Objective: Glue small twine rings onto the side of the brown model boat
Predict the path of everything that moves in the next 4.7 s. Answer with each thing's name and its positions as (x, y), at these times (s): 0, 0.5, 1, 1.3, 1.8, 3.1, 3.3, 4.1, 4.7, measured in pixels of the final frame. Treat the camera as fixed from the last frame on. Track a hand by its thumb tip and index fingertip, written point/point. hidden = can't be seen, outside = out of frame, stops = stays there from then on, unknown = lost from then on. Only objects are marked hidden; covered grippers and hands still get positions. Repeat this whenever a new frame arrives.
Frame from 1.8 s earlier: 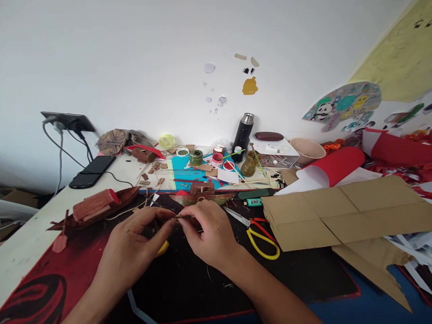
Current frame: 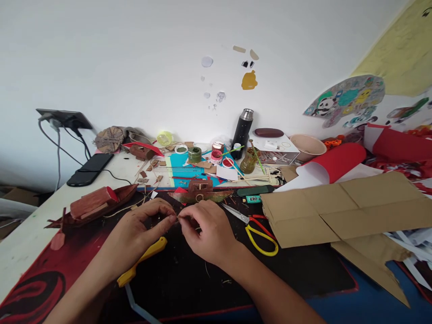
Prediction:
small twine ring: (178, 218) (178, 216) (180, 219) (181, 219) (183, 223) (182, 219) (183, 218) (185, 219) (188, 217)
left hand: (179, 215)/(175, 222) (176, 214)/(171, 220) (179, 216)/(177, 223) (181, 216)/(179, 223) (181, 215)/(180, 221) (184, 216)/(178, 220) (185, 215)/(179, 220) (189, 216)/(182, 224) (186, 218)/(187, 217)
right hand: (182, 217)/(179, 220) (183, 215)/(180, 212) (182, 213)/(180, 213) (182, 216)/(181, 218) (183, 218)/(185, 223) (191, 210)/(190, 212) (187, 217)/(185, 214) (188, 219)/(185, 220) (191, 219)/(189, 219)

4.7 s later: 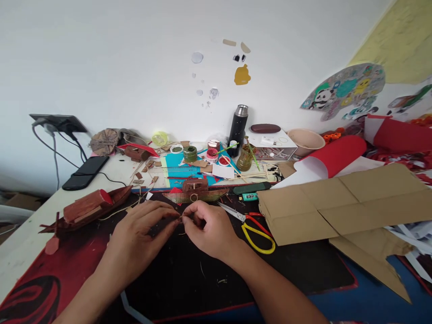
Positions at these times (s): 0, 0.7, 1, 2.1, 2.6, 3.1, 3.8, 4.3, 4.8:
small twine ring: (181, 218) (179, 210) (188, 201) hidden hidden (85, 232) (129, 212) (125, 204) (126, 209)
yellow hot glue gun: (134, 263) (134, 263) (134, 263) (123, 262) (118, 254) (142, 208) (170, 210) (162, 209) (161, 212)
left hand: (178, 218)/(179, 218) (179, 207)/(176, 211) (187, 196)/(185, 200) unknown
right hand: (184, 220)/(182, 219) (200, 196)/(199, 200) (202, 195)/(201, 199) (136, 269)/(142, 245) (128, 266)/(134, 246) (145, 221)/(156, 216) (169, 213)/(157, 228) (149, 213)/(154, 227) (150, 217)/(160, 237)

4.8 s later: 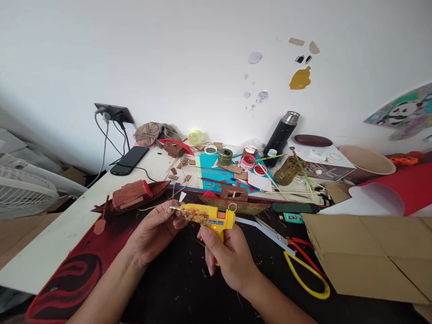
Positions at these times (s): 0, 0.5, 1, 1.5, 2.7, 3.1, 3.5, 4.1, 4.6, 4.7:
small twine ring: (172, 208) (174, 207) (174, 208) (175, 208) (176, 208) (164, 200) (169, 205) stops
left hand: (176, 208)/(179, 211) (176, 209)/(179, 215) (176, 209)/(179, 215) (176, 210)/(178, 215) (178, 212)/(175, 222) (164, 201)/(162, 204) (169, 205)/(169, 208) (170, 208)/(170, 212) stops
right hand: (201, 225)/(201, 245) (202, 224)/(202, 244) (202, 225)/(203, 247) (203, 225)/(205, 247) (204, 222)/(206, 246) (203, 227)/(205, 250) (200, 230)/(205, 254) stops

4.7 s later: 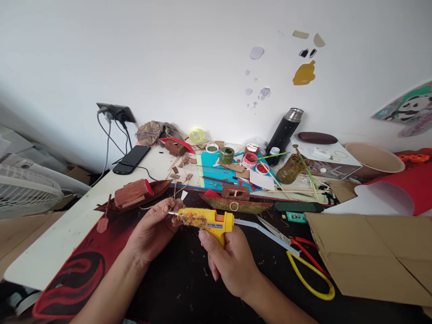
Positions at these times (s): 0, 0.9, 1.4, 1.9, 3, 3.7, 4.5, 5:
small twine ring: (170, 206) (121, 201) (164, 206) (227, 211) (233, 205) (233, 204) (231, 204) (229, 204)
yellow hot glue gun: (209, 223) (181, 245) (159, 250) (165, 257) stops
left hand: (171, 205)/(171, 211) (124, 201)/(122, 204) (163, 205)/(161, 206) (226, 206)/(220, 208) (227, 202)/(223, 205) (228, 201)/(224, 204) (224, 201)/(222, 202) (225, 198)/(220, 195)
right hand: (198, 228)/(208, 256) (176, 257)/(184, 253) (159, 268)/(167, 239) (231, 237)/(227, 237) (228, 232)/(226, 209) stops

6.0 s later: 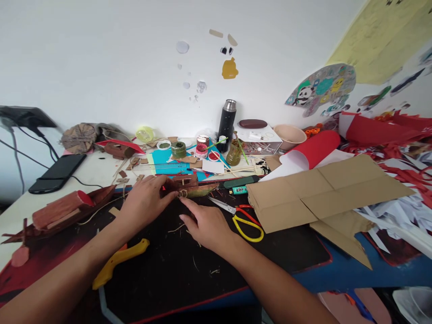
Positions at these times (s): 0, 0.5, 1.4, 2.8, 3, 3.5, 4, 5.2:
left hand: (175, 191)/(171, 189) (175, 190)/(171, 185) (176, 195)/(174, 176) (175, 193)/(175, 173) (176, 192)/(174, 172) stops

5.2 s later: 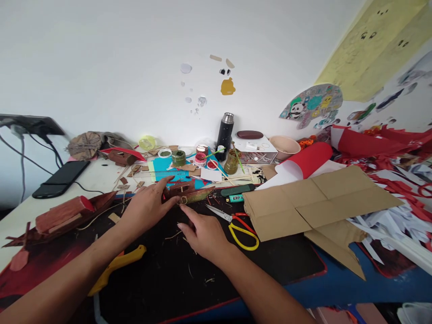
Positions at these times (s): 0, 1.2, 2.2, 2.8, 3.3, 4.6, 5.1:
short twine strand: hidden (192, 227) (192, 227) (192, 227) (186, 222) (191, 215) (188, 211)
left hand: (176, 195)/(173, 177) (144, 213)/(136, 218) (186, 228)/(185, 230) (176, 222)/(181, 226) (177, 220)/(176, 221) (182, 221)/(182, 209) (185, 218)/(184, 207)
right hand: (180, 226)/(179, 205) (211, 221)/(204, 222) (205, 234)/(208, 247) (204, 236)/(208, 250) (204, 233)/(207, 245) (189, 203)/(192, 207) (191, 199)/(192, 203)

